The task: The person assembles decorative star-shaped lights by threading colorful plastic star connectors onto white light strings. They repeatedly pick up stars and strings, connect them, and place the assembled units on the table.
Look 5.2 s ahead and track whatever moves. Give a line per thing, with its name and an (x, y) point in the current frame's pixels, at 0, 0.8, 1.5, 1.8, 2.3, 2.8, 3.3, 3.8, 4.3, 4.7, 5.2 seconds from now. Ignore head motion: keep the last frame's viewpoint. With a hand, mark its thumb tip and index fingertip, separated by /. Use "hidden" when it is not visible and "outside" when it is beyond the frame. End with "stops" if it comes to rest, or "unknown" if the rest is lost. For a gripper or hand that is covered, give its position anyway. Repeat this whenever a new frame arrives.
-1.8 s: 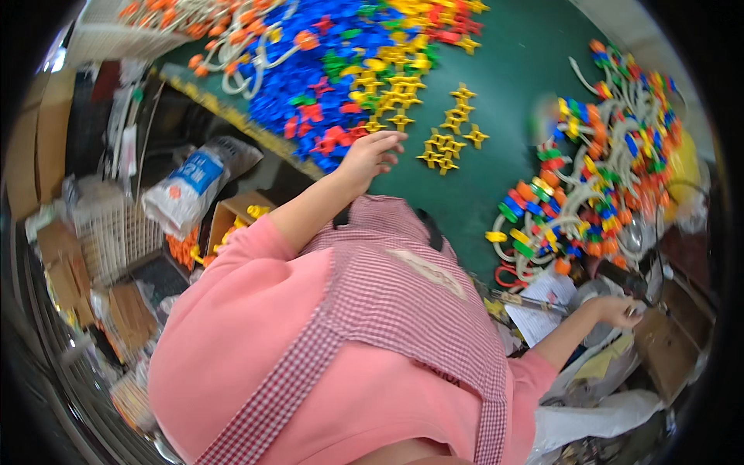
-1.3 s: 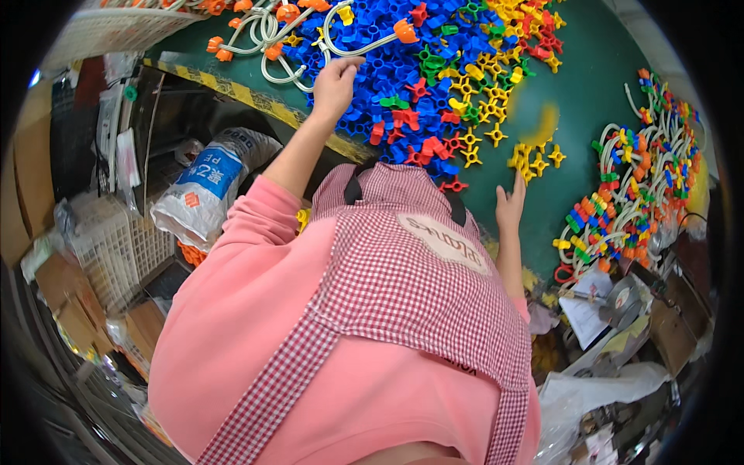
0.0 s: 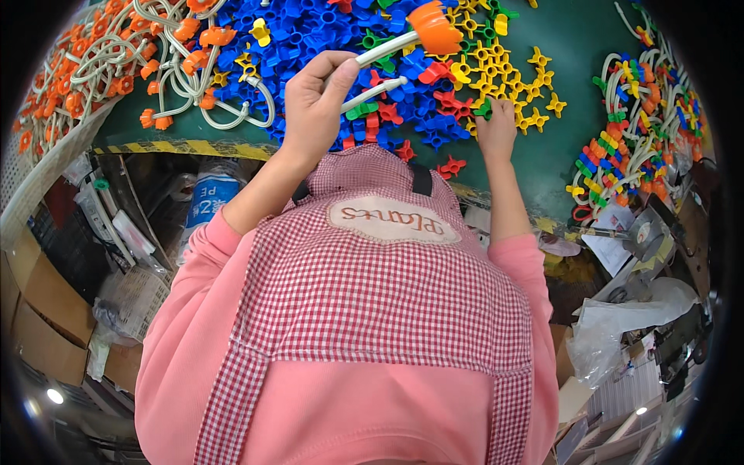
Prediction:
white cord with orange flower cap: (358, 63) (375, 91) (378, 109) (379, 109) (367, 90) (325, 64) (622, 88) (622, 88) hidden hidden hidden
white cord with orange flower cap: hidden hidden hidden hidden hidden hidden (222, 67) (274, 25) (267, 31) (284, 12) (323, 41)
stack of colorful star connectors: (482, 109) (452, 144) (452, 138) (460, 138) (406, 145) (397, 107) hidden hidden hidden hidden hidden
left hand: (351, 64)/(358, 66) (371, 91)/(379, 94) (372, 108)/(379, 109) (375, 110)/(381, 111) (359, 95)/(373, 103) (305, 48)/(342, 51) (221, 85)/(210, 82) (256, 12)/(270, 11) (258, 35)/(268, 24) (278, 14)/(291, 3) (317, 42)/(332, 28)
right hand: (481, 115)/(489, 101) (447, 147)/(453, 138) (439, 150)/(441, 139) (442, 150)/(445, 138) (421, 156)/(423, 113) (435, 95)/(423, 82) (585, 92)/(588, 98) outside outside outside (482, 91)/(502, 75)

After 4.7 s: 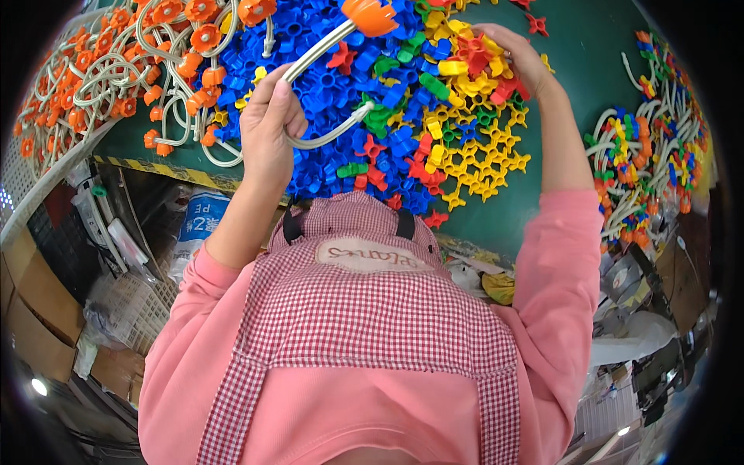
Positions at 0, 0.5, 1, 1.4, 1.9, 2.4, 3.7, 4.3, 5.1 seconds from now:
white cord with orange flower cap: (287, 78) (323, 119) (320, 133) (340, 128) (348, 127) (349, 120) (388, 189) (559, 84) hidden
stack of colorful star connectors: hidden hidden hidden (504, 125) (494, 116) (524, 133) (423, 195) (530, 113) hidden
left hand: (281, 82)/(295, 65) (316, 123)/(333, 103) (316, 138)/(330, 117) (336, 132)/(352, 115) (341, 131)/(356, 113) (345, 127)/(359, 109) (382, 185)/(401, 183) (305, 125)/(307, 93) (340, 164)/(343, 154)
right hand: (482, 34)/(471, 31) (472, 153)/(495, 138) (495, 125)/(494, 109) (492, 124)/(508, 116) (487, 113)/(499, 109) (515, 136)/(529, 132) (412, 216)/(422, 186) (559, 164)/(554, 154) (405, 146)/(403, 121)

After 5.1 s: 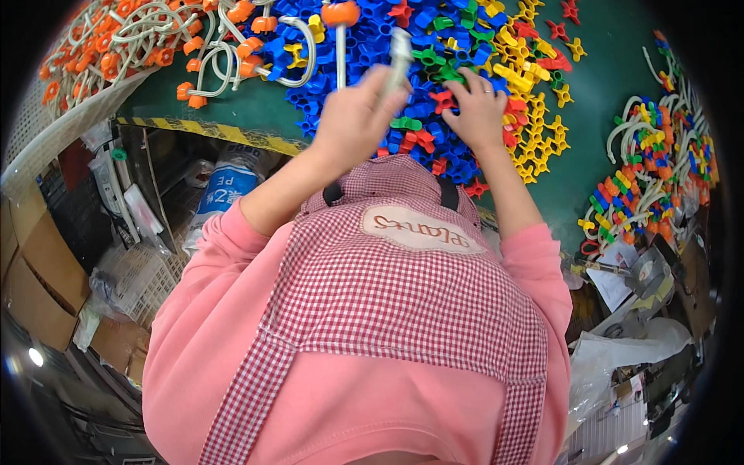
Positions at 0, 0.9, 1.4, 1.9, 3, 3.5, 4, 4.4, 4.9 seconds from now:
white cord with orange flower cap: (343, 79) (361, 57) (386, 70) (416, 87) (440, 111) (447, 117) (452, 89) (634, 108) (645, 138)
stack of colorful star connectors: hidden (498, 92) (490, 124) (483, 154) (471, 158) (488, 166) (482, 163) (613, 117) (636, 147)
left hand: (402, 97)/(404, 90) (384, 56)/(386, 52) (387, 69)/(400, 71) (414, 85)/(423, 93) (434, 102)/(440, 117) (442, 116)/(450, 124) (446, 60)/(472, 91) (482, 84)/(490, 73) (421, 83)/(429, 82)
right hand: (451, 110)/(451, 85) (492, 100)/(498, 87) (488, 124)/(498, 113) (483, 157)/(492, 146) (467, 169)/(478, 140) (485, 176)/(497, 147) (498, 173)/(497, 133) (628, 174)/(620, 163) (631, 163)/(639, 156)

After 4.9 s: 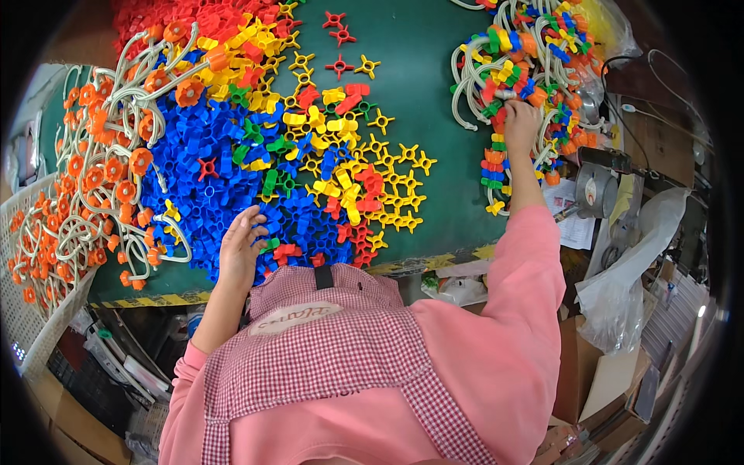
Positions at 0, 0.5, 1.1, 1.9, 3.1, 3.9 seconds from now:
bundle of cords threaded with stars: (491, 79) (491, 79) (474, 71) (473, 55) (425, 79) (454, 87)
left hand: (246, 218)/(257, 208) (253, 216)/(263, 207) (246, 216)/(255, 206) (350, 160)/(353, 147) (378, 86)/(370, 85) (455, 47)/(429, 36)
right hand: (503, 112)/(506, 99) (470, 105)/(486, 85) (468, 33)/(467, 24) (462, 93)/(467, 72) (418, 126)/(420, 104) (450, 96)/(457, 82)

